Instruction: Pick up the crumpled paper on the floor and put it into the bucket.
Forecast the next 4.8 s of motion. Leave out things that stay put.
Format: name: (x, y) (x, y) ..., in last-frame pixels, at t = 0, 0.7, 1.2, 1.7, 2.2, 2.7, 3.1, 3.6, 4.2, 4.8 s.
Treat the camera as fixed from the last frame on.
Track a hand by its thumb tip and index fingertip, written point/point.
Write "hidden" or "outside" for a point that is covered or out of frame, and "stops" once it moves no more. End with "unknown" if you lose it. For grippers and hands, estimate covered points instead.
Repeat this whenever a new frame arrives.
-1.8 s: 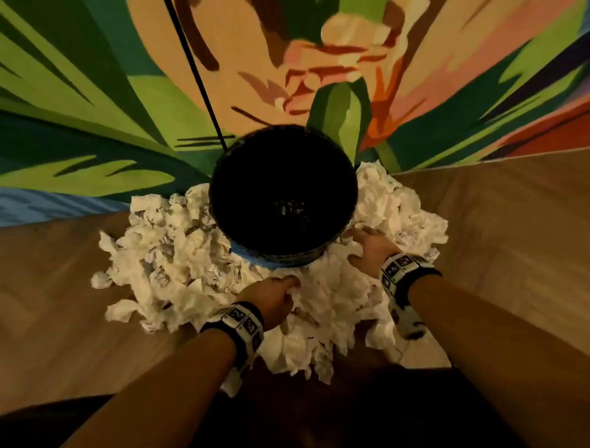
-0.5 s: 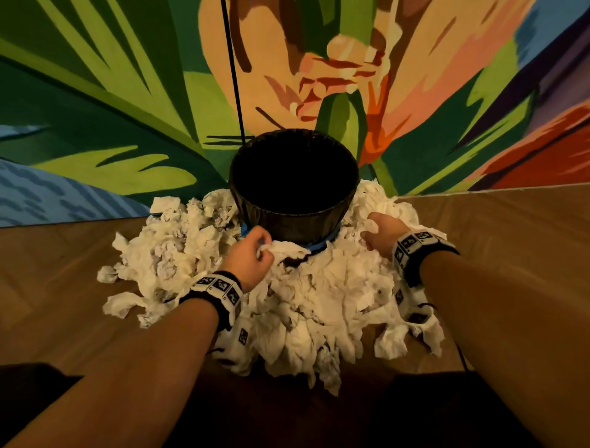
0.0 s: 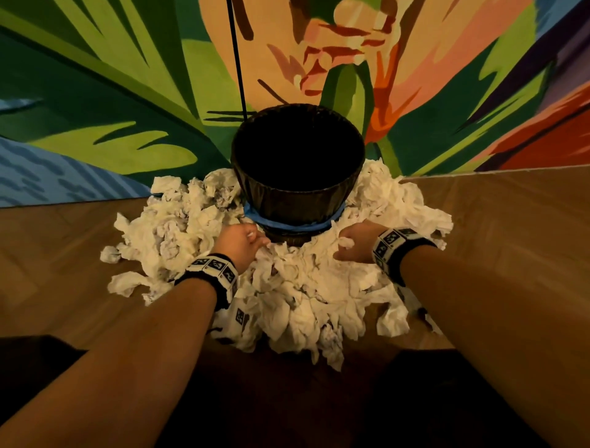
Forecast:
crumpled white paper wad: (252, 237) (245, 227) (240, 219) (195, 106) (251, 150) (294, 183) (294, 183) (294, 183) (294, 183) hidden
crumpled white paper wad: (345, 243) (332, 253) (365, 216) (381, 151) (317, 146) hidden hidden hidden hidden hidden
crumpled white paper wad: hidden hidden hidden hidden hidden hidden hidden hidden (281, 257) (252, 221)
left hand: (266, 238)/(258, 249) (277, 254)/(288, 249) (247, 221)/(242, 207) (209, 112)/(213, 111) (268, 106)/(272, 117) (281, 133)/(282, 106) (290, 154)/(266, 178) (281, 256)/(276, 248) (287, 267)/(285, 262) (232, 207)/(236, 204)
right hand: (332, 253)/(342, 241) (327, 258)/(328, 249) (362, 227)/(359, 214) (378, 129)/(371, 137) (311, 118)/(302, 119) (323, 138)/(324, 101) (383, 147)/(387, 158) (340, 247)/(348, 251) (332, 254)/(334, 257) (351, 228)/(360, 224)

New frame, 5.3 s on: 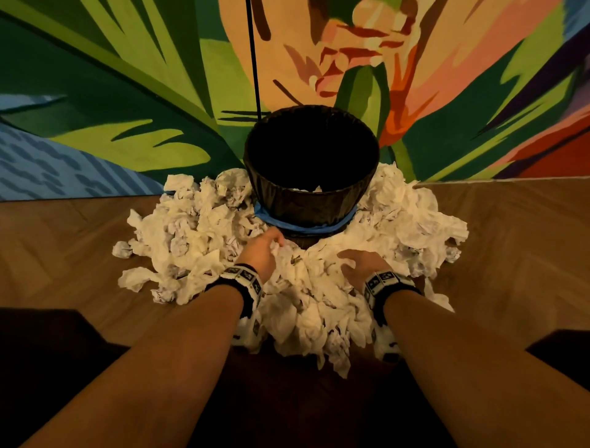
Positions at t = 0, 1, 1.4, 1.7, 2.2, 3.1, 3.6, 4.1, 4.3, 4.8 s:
crumpled white paper wad: (275, 247) (260, 228) (222, 139) (263, 95) (309, 136) (301, 192) (301, 192) (301, 192) (301, 192) hidden
crumpled white paper wad: (348, 262) (381, 227) (439, 128) (372, 122) (330, 145) (325, 190) stops
left hand: (262, 254)/(282, 246) (263, 230)/(267, 228) (230, 137)/(227, 138) (267, 89)/(276, 91) (309, 149)/(295, 94) (305, 225)/(289, 234) (278, 276)/(262, 267) (263, 249)/(257, 248) (249, 236)/(248, 238) (241, 247)/(245, 232)
right hand: (344, 263)/(339, 254) (365, 225)/(370, 227) (423, 145)/(432, 125) (377, 105)/(373, 89) (343, 131)/(323, 114) (378, 220)/(373, 212) (319, 274)/(321, 256) (325, 256)/(320, 259) (334, 236)/(333, 250) (325, 247)/(336, 258)

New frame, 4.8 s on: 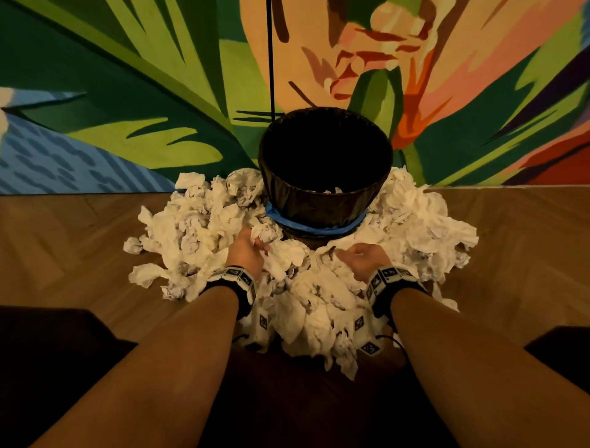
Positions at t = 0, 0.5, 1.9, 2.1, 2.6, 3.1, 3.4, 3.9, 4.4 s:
crumpled white paper wad: (265, 242) (294, 253) (249, 180) (227, 130) (295, 132) (304, 182) stops
crumpled white paper wad: (339, 246) (343, 267) (433, 186) (435, 119) (344, 135) (337, 188) stops
left hand: (251, 245)/(255, 230) (290, 256)/(285, 238) (246, 182)/(244, 180) (217, 132)/(216, 126) (277, 119)/(290, 124) (311, 134)/(314, 103) (302, 122)/(310, 118) (317, 256)/(313, 257) (298, 315)/(321, 295)
right hand: (335, 248)/(346, 259) (338, 271)/(341, 265) (415, 201)/(417, 180) (420, 120)/(412, 116) (347, 135)/(338, 117) (347, 134)/(352, 121) (402, 142)/(399, 147) (362, 229)/(373, 239) (340, 334)/(324, 287)

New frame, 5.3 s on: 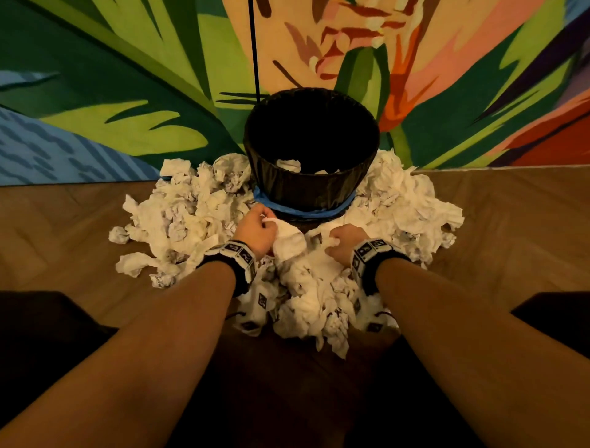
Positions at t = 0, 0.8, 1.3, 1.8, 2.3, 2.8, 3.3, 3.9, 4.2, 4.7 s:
crumpled white paper wad: (287, 238) (310, 291) (300, 275) (289, 239) (220, 146) (277, 92) (305, 138) (288, 165) stops
crumpled white paper wad: (330, 243) (327, 281) (339, 262) (353, 228) (423, 158) (367, 104) (344, 118) (314, 171) stops
left hand: (270, 222)/(274, 222) (312, 298)/(322, 286) (304, 282)/(306, 273) (286, 233)/(294, 234) (233, 138)/(229, 136) (264, 82)/(279, 84) (301, 131)/(309, 107) (292, 160)/(273, 182) (288, 228)/(274, 242) (275, 295)/(273, 277)
right hand: (326, 247)/(329, 238) (326, 292)/(319, 281) (333, 262)/(339, 266) (341, 234)/(341, 231) (412, 164)/(403, 152) (380, 90)/(358, 91) (333, 111)/(345, 85) (419, 174)/(420, 177) (356, 215)/(359, 234) (308, 285)/(313, 271)

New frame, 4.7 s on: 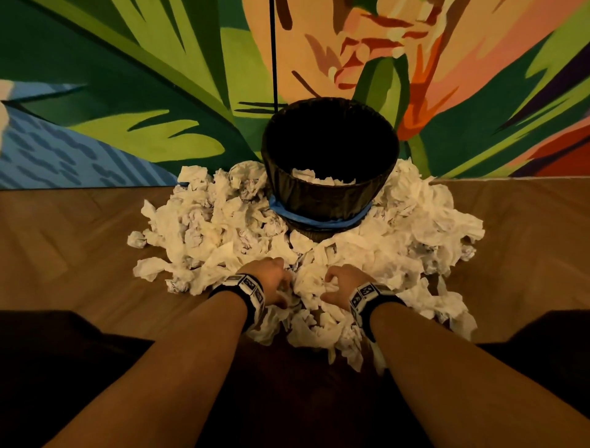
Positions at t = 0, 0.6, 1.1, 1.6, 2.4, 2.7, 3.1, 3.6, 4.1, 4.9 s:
crumpled white paper wad: hidden (281, 246) (264, 240) (275, 283) (274, 254) (261, 221) (237, 146) (314, 116) (306, 177) (306, 177)
crumpled white paper wad: hidden hidden (354, 245) (336, 273) (331, 305) (333, 247) (311, 120) (345, 145) (337, 177) (337, 177)
left hand: (289, 305)/(287, 286) (277, 240)/(279, 241) (270, 241)/(261, 245) (272, 293)/(276, 273) (276, 261)/(277, 256) (262, 231)/(268, 230) (242, 122)/(257, 146) (317, 119)/(319, 88) (229, 136)/(240, 131) (291, 263)/(291, 245)
right hand: (321, 296)/(327, 281) (331, 263)/(329, 271) (339, 236)/(350, 249) (324, 271)/(325, 275) (319, 312)/(320, 309) (309, 256)/(316, 261) (301, 102)/(304, 125) (359, 128)/(359, 104) (442, 153)/(447, 153) (338, 276)/(337, 266)

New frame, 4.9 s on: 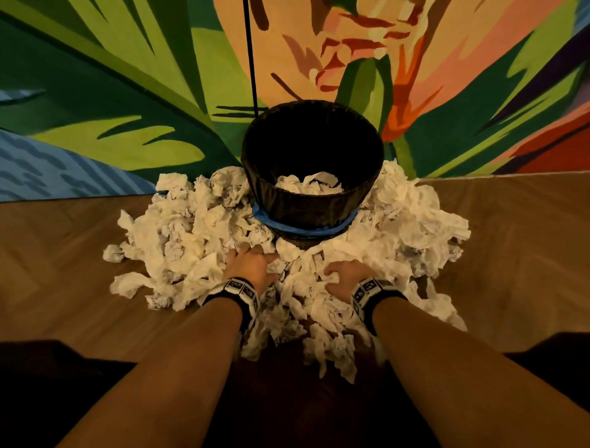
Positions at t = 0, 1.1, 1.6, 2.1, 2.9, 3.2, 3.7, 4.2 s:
crumpled white paper wad: (274, 265) (250, 248) (266, 258) (324, 270) (309, 263) (299, 257) (237, 213) (271, 109)
crumpled white paper wad: (331, 277) (349, 249) (350, 255) (352, 257) (357, 262) (354, 243) (419, 182) (340, 137)
left hand: (278, 273)/(277, 253) (234, 235)/(234, 230) (277, 259)/(266, 255) (322, 275)/(333, 249) (314, 262)/(314, 256) (300, 261)/(302, 252) (239, 214)/(237, 207) (254, 116)/(264, 92)
right hand: (326, 285)/(325, 273) (341, 255)/(339, 253) (345, 259)/(332, 258) (353, 265)/(338, 253) (343, 261)/(341, 260) (339, 238)/(353, 236) (427, 178)/(424, 178) (353, 111)/(339, 105)

